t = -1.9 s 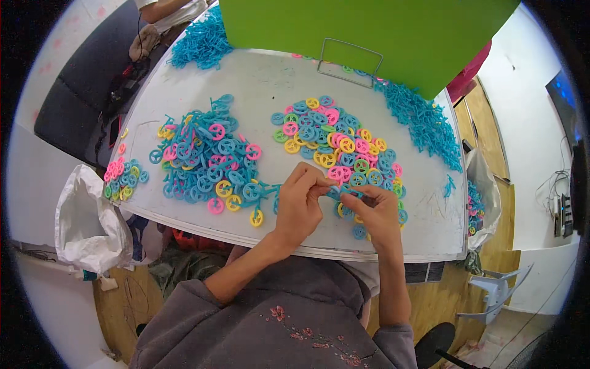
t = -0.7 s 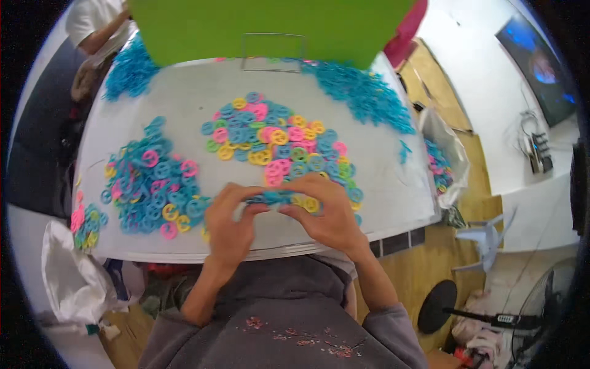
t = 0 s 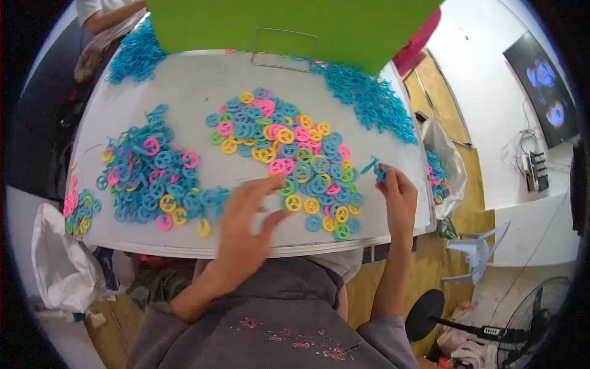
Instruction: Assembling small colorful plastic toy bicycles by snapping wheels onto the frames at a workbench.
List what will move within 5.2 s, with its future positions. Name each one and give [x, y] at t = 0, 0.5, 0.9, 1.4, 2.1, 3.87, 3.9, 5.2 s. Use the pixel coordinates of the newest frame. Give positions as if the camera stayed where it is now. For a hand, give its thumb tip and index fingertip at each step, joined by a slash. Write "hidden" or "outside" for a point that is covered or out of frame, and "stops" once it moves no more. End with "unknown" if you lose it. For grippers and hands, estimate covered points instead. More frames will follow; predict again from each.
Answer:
teal bicycle frame: [374, 169] [316, 200] [333, 190] [315, 184] [307, 195] [286, 193] [287, 193] [300, 213]
pink toy wheel: hidden hidden hidden [281, 180] [283, 189] [276, 190] [276, 190] [294, 205]
left hand: [283, 213]/[284, 181] [297, 210]/[311, 190] [276, 172]/[280, 151] [282, 175]/[289, 167] [288, 189]/[283, 187] [264, 186]/[277, 174] [265, 186]/[277, 174] [287, 204]/[292, 200]
right hand: [390, 170]/[380, 167] [312, 211]/[314, 200] [333, 191]/[330, 189] [307, 191]/[311, 180] [298, 196]/[302, 187] [287, 192]/[293, 184] [287, 192]/[292, 185] [307, 222]/[303, 186]

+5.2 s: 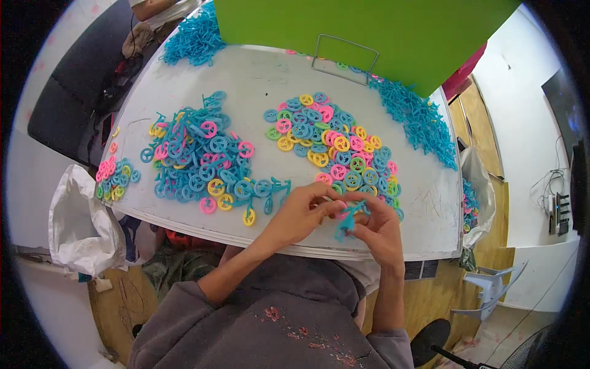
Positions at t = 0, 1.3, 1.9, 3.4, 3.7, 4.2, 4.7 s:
teal bicycle frame: [348, 218] [355, 197] [351, 188] [353, 200] [322, 188] [265, 177] [265, 170]
pink toy wheel: [340, 209] hidden hidden hidden [331, 199] [255, 173] [255, 173]
pink toy wheel: [323, 179] [327, 182] [328, 183] [326, 192] [301, 184] [247, 179] [247, 159]
left hand: [333, 207]/[339, 205] [326, 177]/[325, 178] [323, 177]/[324, 179] [321, 191]/[330, 182] [299, 189]/[304, 179] [243, 184]/[246, 165] [269, 201]/[276, 190]
right hand: [350, 228]/[352, 193] [352, 197]/[355, 188] [349, 193]/[349, 187] [350, 198]/[352, 193] [352, 202]/[353, 187] [429, 152]/[433, 149] [439, 159]/[441, 159]

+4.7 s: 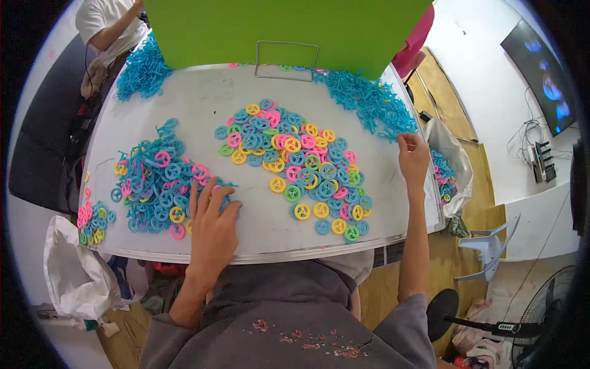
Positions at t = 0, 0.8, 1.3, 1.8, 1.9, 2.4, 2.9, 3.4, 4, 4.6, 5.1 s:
teal bicycle frame: hidden hidden [420, 132] [331, 181] [324, 185] [322, 191] [342, 191] [325, 198] [323, 193] [312, 199] [316, 193]
yellow toy wheel: [321, 209] [321, 209] [321, 209] [321, 209] [321, 209] [321, 209] [301, 209] [298, 201] [296, 195] stops
left hand: [235, 216]/[239, 204] [235, 216]/[245, 199] [251, 211]/[260, 202] [329, 209]/[321, 166] [320, 210]/[316, 171] [307, 197]/[314, 165] [302, 210]/[300, 198] [301, 202]/[295, 198] [298, 195]/[299, 185] [292, 193]/[295, 183] [289, 189]/[292, 186]
right hand: [400, 137]/[402, 136] [389, 138]/[394, 131] [416, 128]/[416, 127] [344, 173]/[339, 162] [341, 178]/[337, 167] [334, 191]/[337, 160] [333, 197]/[333, 186] [314, 203]/[320, 194] [312, 197]/[314, 195] [310, 204]/[312, 189] [306, 199]/[313, 192]

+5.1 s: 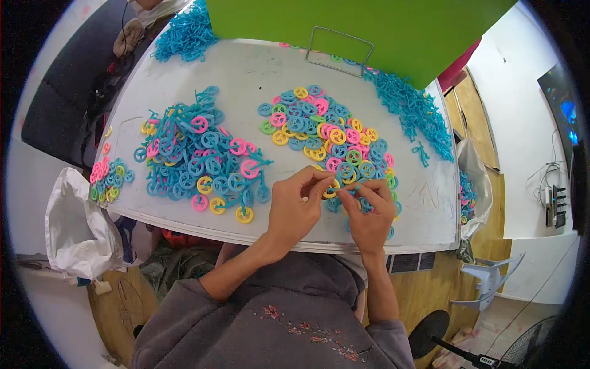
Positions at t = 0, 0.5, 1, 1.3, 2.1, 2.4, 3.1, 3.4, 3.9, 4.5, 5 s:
teal bicycle frame: [353, 189] [357, 204] [342, 194] [340, 194] [357, 214] [378, 208] [387, 196] [377, 201] [359, 200] [364, 192] [366, 189]
yellow toy wheel: [331, 187] [331, 191] [325, 211] [325, 210] [341, 197] [371, 190] [385, 187] [392, 213] [383, 214] hidden hidden
yellow toy wheel: [353, 206] [353, 206] [353, 206] [353, 206] [353, 206] [353, 206] [351, 204] [350, 189] [339, 186] [346, 189] [349, 185]
left hand: [328, 180]/[331, 178] [324, 181]/[331, 183] [319, 205]/[325, 201] [318, 204]/[324, 200] [340, 188]/[342, 192] [358, 194]/[354, 183] [348, 205]/[351, 191] [348, 191]/[346, 182] [335, 187]/[336, 182] [332, 185]/[347, 175] [335, 182]/[346, 176]
right hand: [341, 193]/[350, 187] [346, 198]/[350, 191] [344, 219]/[341, 213] [341, 217]/[339, 212] [346, 229]/[349, 191] [377, 211]/[377, 194] [382, 200]/[385, 190] [374, 203]/[380, 192] [362, 205]/[364, 198] [360, 194]/[361, 192] [364, 189]/[359, 189]

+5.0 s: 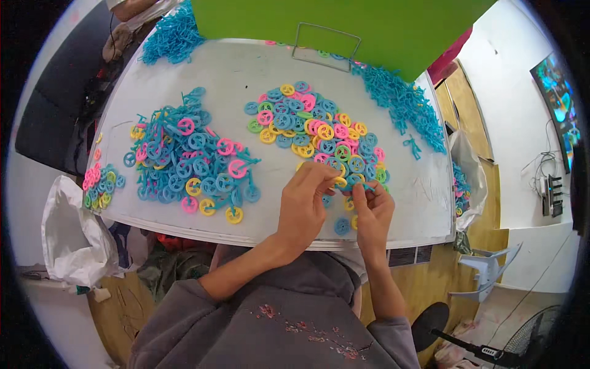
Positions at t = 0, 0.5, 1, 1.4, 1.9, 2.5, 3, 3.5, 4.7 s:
teal bicycle frame: [357, 184] [360, 188] [275, 187] [261, 192] stops
yellow toy wheel: hidden hidden [284, 204] [268, 206] stops
yellow toy wheel: [339, 182] [335, 184] [264, 178] [247, 179] [252, 198] stops
teal bicycle frame: [412, 146] [412, 146] [412, 146] [413, 148] [350, 200] [363, 192] [351, 194] [351, 186] [342, 189]
yellow toy wheel: [305, 169] [305, 169] [305, 169] [305, 169] [305, 169] [307, 169] [326, 186] [329, 184] [324, 185]
left hand: [325, 179]/[336, 172] [329, 185]/[336, 174] [260, 188]/[265, 170] [251, 186]/[250, 159] [335, 203]/[342, 190] [303, 170]/[301, 157] [328, 188]/[326, 181] [325, 183]/[324, 177] [320, 179]/[324, 170]
right hand: [355, 185]/[350, 185] [354, 190]/[359, 185] [413, 161]/[418, 152] [414, 158]/[424, 147] [343, 216]/[358, 190] [358, 194]/[361, 185] [340, 195]/[346, 187] [340, 191]/[347, 181] [335, 192]/[339, 187]

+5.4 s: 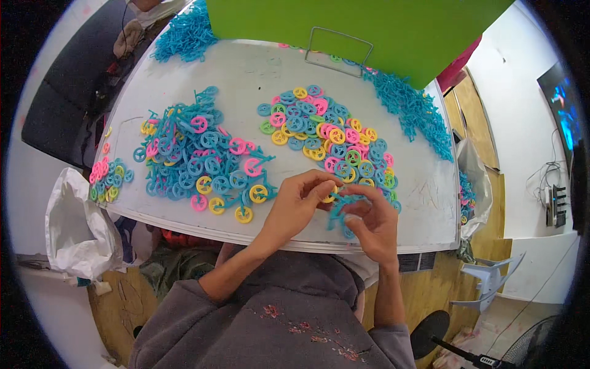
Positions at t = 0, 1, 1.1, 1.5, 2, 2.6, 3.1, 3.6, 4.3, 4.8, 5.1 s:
teal bicycle frame: [254, 156] [254, 156] [254, 156] [254, 156] [254, 156] [254, 156] [254, 156] [254, 156] [254, 156] [254, 156] [239, 138]
pink toy wheel: [253, 167] [253, 167] [253, 167] [253, 167] [253, 167] [253, 167] [253, 167] [253, 167] [253, 167] [253, 167] [240, 147]
teal bicycle frame: [271, 192] [271, 192] [271, 192] [271, 192] [271, 192] [271, 192] [271, 192] [271, 192] [271, 192] [260, 191] [239, 172]
yellow toy wheel: [294, 210] [294, 210] [294, 210] [294, 210] [294, 210] [294, 210] [294, 210] [294, 210] [294, 210] [282, 203] [262, 189]
yellow toy wheel: [258, 194] [258, 194] [258, 194] [258, 194] [258, 194] [258, 194] [258, 194] [258, 194] [258, 194] [246, 189] [231, 166]
teal bicycle frame: [339, 208] [362, 188] [361, 189] [360, 188] [356, 196] [359, 192] [357, 186] [356, 184] [316, 205] hidden hidden
yellow toy wheel: [330, 194] hidden hidden hidden hidden hidden [366, 186] hidden hidden hidden hidden
yellow toy wheel: hidden [323, 140] [323, 144] [319, 153] [332, 181] [341, 185] [341, 180] [336, 176] [302, 192] hidden hidden
left hand: [332, 185]/[337, 185] [315, 152]/[319, 144] [313, 149]/[315, 142] [320, 161]/[323, 147] [334, 180]/[330, 178] [335, 180]/[346, 176] [328, 174]/[342, 166] [320, 171]/[333, 168] [224, 346]/[259, 351] [84, 318]/[85, 342] [146, 153]/[135, 132]
right hand: [342, 219]/[348, 201] [356, 193]/[363, 183] [354, 191]/[361, 182] [350, 190]/[358, 182] [355, 199]/[352, 188] [349, 197]/[352, 187] [345, 191]/[347, 184] [342, 187]/[344, 189] [314, 210]/[315, 190] [264, 209]/[280, 173] [234, 192]/[261, 152]

